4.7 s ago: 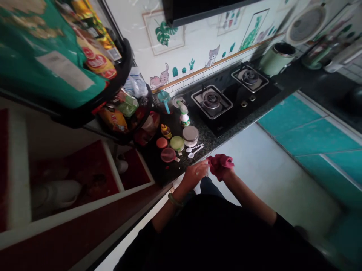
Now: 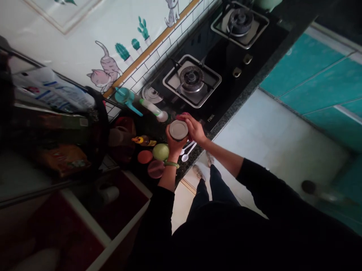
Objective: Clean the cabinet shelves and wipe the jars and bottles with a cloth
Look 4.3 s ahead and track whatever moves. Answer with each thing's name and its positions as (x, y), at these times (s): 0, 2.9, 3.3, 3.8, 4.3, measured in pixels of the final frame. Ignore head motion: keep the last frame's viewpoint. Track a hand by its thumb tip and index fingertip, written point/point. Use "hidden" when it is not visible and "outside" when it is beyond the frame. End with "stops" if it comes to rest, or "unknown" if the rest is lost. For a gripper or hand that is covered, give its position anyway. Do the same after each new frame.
pink cloth: (183, 118) (180, 120) (173, 110) (183, 117) (176, 110)
left hand: (189, 135)/(170, 125) (184, 129)/(175, 116) (188, 132)/(173, 117) stops
right hand: (185, 118)/(179, 117) (171, 129)/(171, 118) (170, 110)/(175, 109) (176, 128)/(174, 118) (172, 110)/(175, 112)

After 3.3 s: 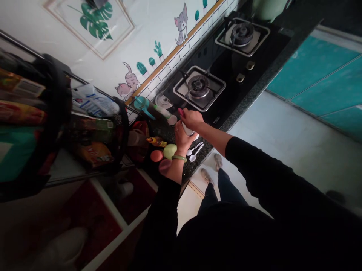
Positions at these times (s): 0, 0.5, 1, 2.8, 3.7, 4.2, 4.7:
pink cloth: (182, 114) (191, 119) (183, 114) (191, 126) (192, 125) (192, 125) (194, 130)
left hand: (195, 133)/(182, 120) (193, 132)/(182, 121) (194, 134)/(181, 120) (189, 128)/(178, 123) (190, 129)/(180, 120) (192, 138)/(179, 124) (190, 130)/(177, 124)
right hand: (179, 114)/(183, 113) (184, 129)/(183, 121) (181, 114)/(183, 116) (194, 123)/(190, 125) unknown

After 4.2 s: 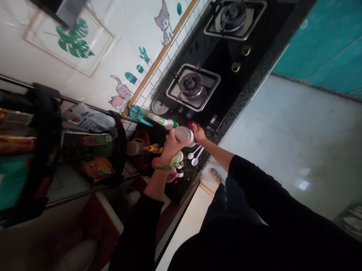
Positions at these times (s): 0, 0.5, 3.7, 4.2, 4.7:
pink cloth: (192, 126) (194, 131) hidden outside (170, 168)
white canister with silver lid: (184, 136) (180, 135) hidden hidden outside
left hand: (189, 141)/(175, 128) (186, 133)/(173, 129) unknown
right hand: (192, 123)/(190, 128) (193, 131)/(189, 128) unknown

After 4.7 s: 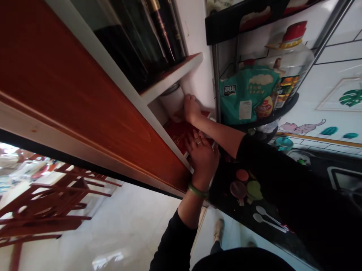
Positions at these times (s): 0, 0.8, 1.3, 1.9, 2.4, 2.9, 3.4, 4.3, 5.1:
green-lidded seasoning jar: (255, 190) (261, 187) (264, 191) (279, 189) stops
pair of white plastic spoons: (267, 218) (267, 218) (267, 218) (263, 216) (264, 218) (264, 218) (269, 217) (304, 233) (268, 192)
left hand: (216, 145)/(203, 130) (259, 197)/(257, 179) (263, 197)/(269, 180) (271, 197)/(275, 188) (266, 227)/(265, 224) (267, 225)/(265, 224) (270, 221)/(269, 219) (314, 242)/(307, 236) (277, 200)/(274, 200)
right hand: (173, 103)/(184, 101) (281, 213)/(291, 203) (304, 215)/(296, 204) (274, 223)/(272, 215) (274, 219)/(273, 218) (273, 222)/(270, 220) (273, 222)/(272, 222) (310, 244)/(304, 248) (279, 217)/(272, 212)

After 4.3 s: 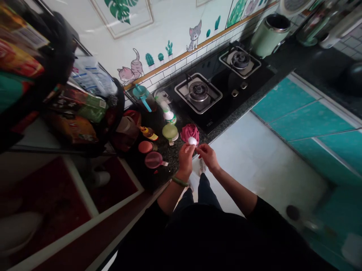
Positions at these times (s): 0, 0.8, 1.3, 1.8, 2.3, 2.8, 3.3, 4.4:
pink cloth: (190, 134) (190, 134) (189, 134) (189, 134) (188, 135) (189, 136) (177, 141) hidden
green-lidded seasoning jar: (170, 133) (170, 133) (170, 133) (170, 133) (170, 133) (172, 136) hidden (184, 142)
pair of white plastic spoons: (193, 143) (163, 144) hidden hidden hidden hidden hidden hidden
left hand: (195, 144)/(193, 144) (167, 146)/(168, 146) unknown
right hand: (195, 147)/(198, 150) (178, 152)/(177, 152) (187, 143)/(184, 138) (188, 142)/(185, 138) (188, 141)/(184, 135) (188, 133)/(188, 128) (174, 141)/(176, 135) unknown

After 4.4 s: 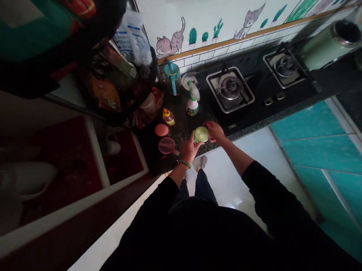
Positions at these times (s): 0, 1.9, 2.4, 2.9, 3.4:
pink cloth: hidden (201, 127) (203, 135) (201, 124) (204, 133)

